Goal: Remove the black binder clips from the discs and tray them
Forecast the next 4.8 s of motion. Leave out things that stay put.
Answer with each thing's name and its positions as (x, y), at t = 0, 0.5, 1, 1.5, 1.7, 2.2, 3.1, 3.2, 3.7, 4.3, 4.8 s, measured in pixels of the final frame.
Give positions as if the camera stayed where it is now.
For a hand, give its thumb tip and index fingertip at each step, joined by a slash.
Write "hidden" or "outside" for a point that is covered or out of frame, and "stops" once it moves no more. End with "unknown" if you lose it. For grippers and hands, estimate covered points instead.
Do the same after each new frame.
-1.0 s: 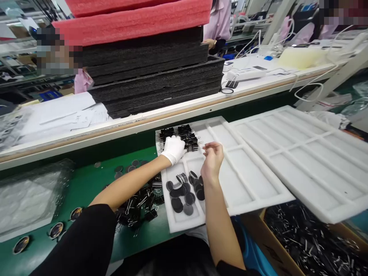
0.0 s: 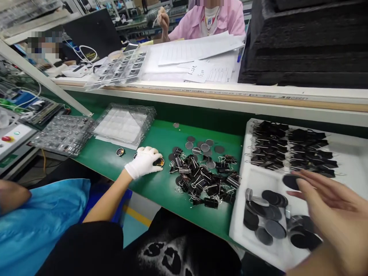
round metal watch case: (159, 162) (218, 181) (242, 179) (252, 181) (254, 186) (265, 191) (322, 174) (325, 174) (270, 180) (274, 181) (263, 190)
large dark disc: (293, 182) (230, 182) (236, 180) (240, 179) (241, 184) (250, 187) (305, 172) (309, 171) (255, 177) (262, 178) (255, 187)
black binder clip: hidden hidden hidden hidden (228, 167) (226, 178) (295, 179) (301, 179) (256, 187) (274, 186) (264, 193)
black binder clip: hidden hidden hidden hidden hidden hidden hidden (229, 156) (244, 163) (236, 171) (239, 186)
left hand: (162, 169)/(160, 159) (216, 186)/(209, 172) (230, 179)/(227, 162) (220, 157)/(213, 157) (228, 165)/(222, 165) (225, 183)/(209, 175) (232, 152)/(218, 155) (231, 155)/(219, 151) (232, 158)/(222, 166) (223, 176)/(207, 172) (228, 191)/(209, 183)
right hand: (302, 182)/(307, 172) (235, 193)/(231, 188) (238, 180)/(232, 172) (240, 181)/(236, 172) (242, 188)/(239, 176) (255, 190)/(245, 177) (307, 167)/(295, 161) (317, 167)/(304, 163) (255, 177)/(247, 171) (258, 179)/(249, 172) (248, 193)/(241, 184)

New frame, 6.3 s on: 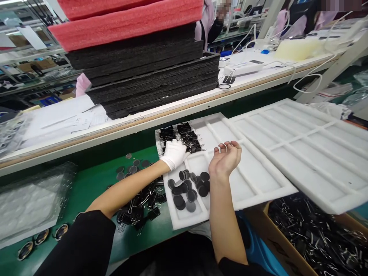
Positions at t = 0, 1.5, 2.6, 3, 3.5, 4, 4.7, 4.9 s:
round metal watch case: hidden (82, 213) (151, 168) (148, 170) (149, 176) (149, 187) (149, 169) (149, 171)
large dark disc: hidden (179, 172) (159, 168) (157, 170) (153, 177) (152, 188) (156, 170) (155, 172)
black binder clip: hidden hidden hidden hidden (150, 170) (149, 184) (150, 178) (151, 178)
left hand: (189, 152)/(181, 151) (88, 214)/(79, 213) (119, 167)/(121, 167) (147, 175)/(139, 178) (142, 172)/(141, 182) (145, 194)/(129, 194) (147, 188)/(133, 196) (148, 189)/(134, 198)
right hand: (228, 146)/(232, 144) (177, 172)/(178, 169) (156, 167)/(159, 165) (154, 170)/(160, 167) (150, 179)/(152, 174) (150, 195)/(149, 189) (153, 169)/(157, 168) (151, 173)/(156, 170)

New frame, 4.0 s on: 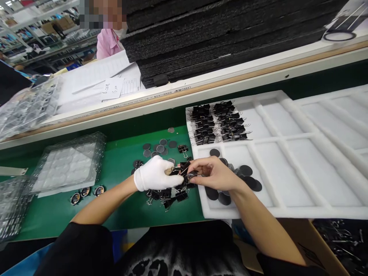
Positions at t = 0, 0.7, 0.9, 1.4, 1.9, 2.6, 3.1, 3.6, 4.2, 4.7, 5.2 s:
round metal watch case: (191, 175) (196, 155) (194, 157) (218, 143) (193, 158) (196, 160) (189, 160) (144, 141) (145, 147) stops
large dark disc: (191, 175) (196, 155) (194, 157) (220, 142) (194, 158) (196, 160) (189, 160) (144, 141) (145, 147) stops
black binder clip: (183, 169) (186, 162) (187, 162) (217, 149) (197, 166) (206, 160) (198, 162) (150, 139) (152, 144) (148, 143) (148, 145)
black binder clip: hidden (182, 149) (182, 149) (182, 148) (186, 152) (180, 159) (134, 150) (134, 151) (137, 152) stops
left hand: (178, 177)/(162, 175) (182, 172)/(166, 178) (183, 173)/(168, 180) (187, 151)/(178, 147) (184, 147)/(174, 158) (176, 167)/(163, 171) (136, 146)/(128, 157) (128, 130)/(130, 137) (128, 134)/(127, 138) (126, 136)/(126, 139) (126, 137)/(126, 140)
right hand: (189, 183)/(187, 176) (195, 154)/(195, 153) (191, 158)/(193, 155) (218, 134)/(213, 137) (194, 158)/(190, 153) (195, 159)/(193, 158) (187, 173)/(187, 150) (144, 147)/(145, 142) (148, 152)/(145, 147) (146, 149)/(141, 144) (145, 151)/(142, 146)

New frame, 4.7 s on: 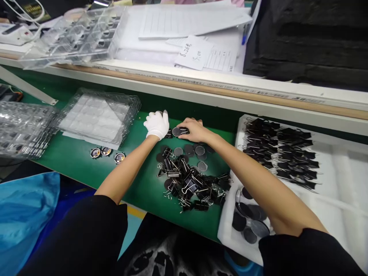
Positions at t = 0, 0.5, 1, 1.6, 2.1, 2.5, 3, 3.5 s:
round metal watch case: (177, 132) (176, 133) (174, 133) (173, 134) (180, 138) (223, 181) (306, 230) outside
large dark disc: (177, 132) (176, 133) (174, 133) (173, 134) (180, 137) (220, 176) (293, 219) hidden
black binder clip: (184, 131) (184, 133) (181, 133) (179, 134) (188, 139) (235, 187) (313, 235) hidden
black binder clip: (169, 133) (170, 134) (170, 135) (170, 134) (174, 138) (211, 177) (300, 225) hidden
left hand: (165, 113)/(160, 115) (164, 113)/(160, 115) (163, 114)/(160, 115) (164, 113)/(160, 117) (170, 127)/(175, 130) (214, 151)/(210, 161) (278, 218)/(283, 192) (347, 165)/(313, 155)
right hand: (180, 137)/(176, 129) (179, 138)/(175, 131) (176, 138)/(173, 131) (174, 139)/(172, 132) (176, 144)/(175, 135) (218, 194)/(218, 171) (294, 238)/(282, 206) outside

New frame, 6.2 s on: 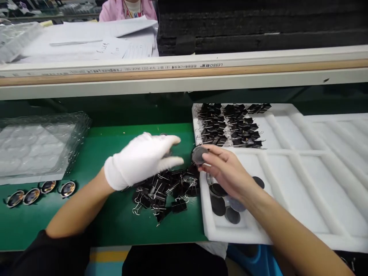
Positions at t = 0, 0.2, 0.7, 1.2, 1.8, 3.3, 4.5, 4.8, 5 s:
round metal watch case: (200, 156) (205, 150) (208, 155) (204, 156) (207, 154) (200, 173) (225, 148) (236, 140) (239, 142)
large dark disc: (200, 155) (207, 150) (208, 154) (205, 156) (208, 154) (202, 174) (225, 147) (231, 138) (232, 140)
black binder clip: hidden hidden hidden (190, 151) (194, 141) (192, 168) (220, 158) (232, 149) (234, 152)
left hand: (181, 163)/(175, 148) (181, 172)/(167, 163) (180, 163)/(172, 165) (175, 149)/(180, 142) (187, 145)/(177, 149) (186, 178)/(166, 177) (190, 166)/(178, 170) (202, 167)/(188, 158) (198, 161)/(185, 162)
right hand: (200, 155)/(196, 152) (205, 147)/(206, 147) (207, 154)/(205, 150) (203, 155)/(201, 151) (206, 155)/(203, 150) (201, 177)/(199, 170) (225, 144)/(219, 144) (235, 131)/(230, 137) (234, 135)/(229, 138)

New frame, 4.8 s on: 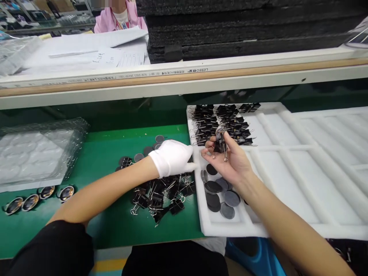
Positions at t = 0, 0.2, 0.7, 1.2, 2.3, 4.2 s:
round metal watch case: (220, 137) (220, 139) (201, 158) (199, 159) (202, 174) (266, 106)
large dark disc: (221, 136) (221, 138) (201, 158) (199, 159) (202, 173) (266, 105)
black binder clip: (220, 146) (221, 149) (208, 172) (204, 173) (220, 173) hidden
black binder clip: hidden (190, 161) (190, 149) (186, 149) (190, 178) hidden
left hand: (197, 166)/(184, 158) (193, 160)/(181, 162) (186, 150)/(170, 157) (187, 160)/(169, 164) (184, 188)/(166, 191) unknown
right hand: (223, 130)/(221, 135) (222, 133)/(219, 137) (199, 158)/(193, 157) (199, 157)/(191, 157) (201, 182)/(195, 175) (257, 107)/(259, 105)

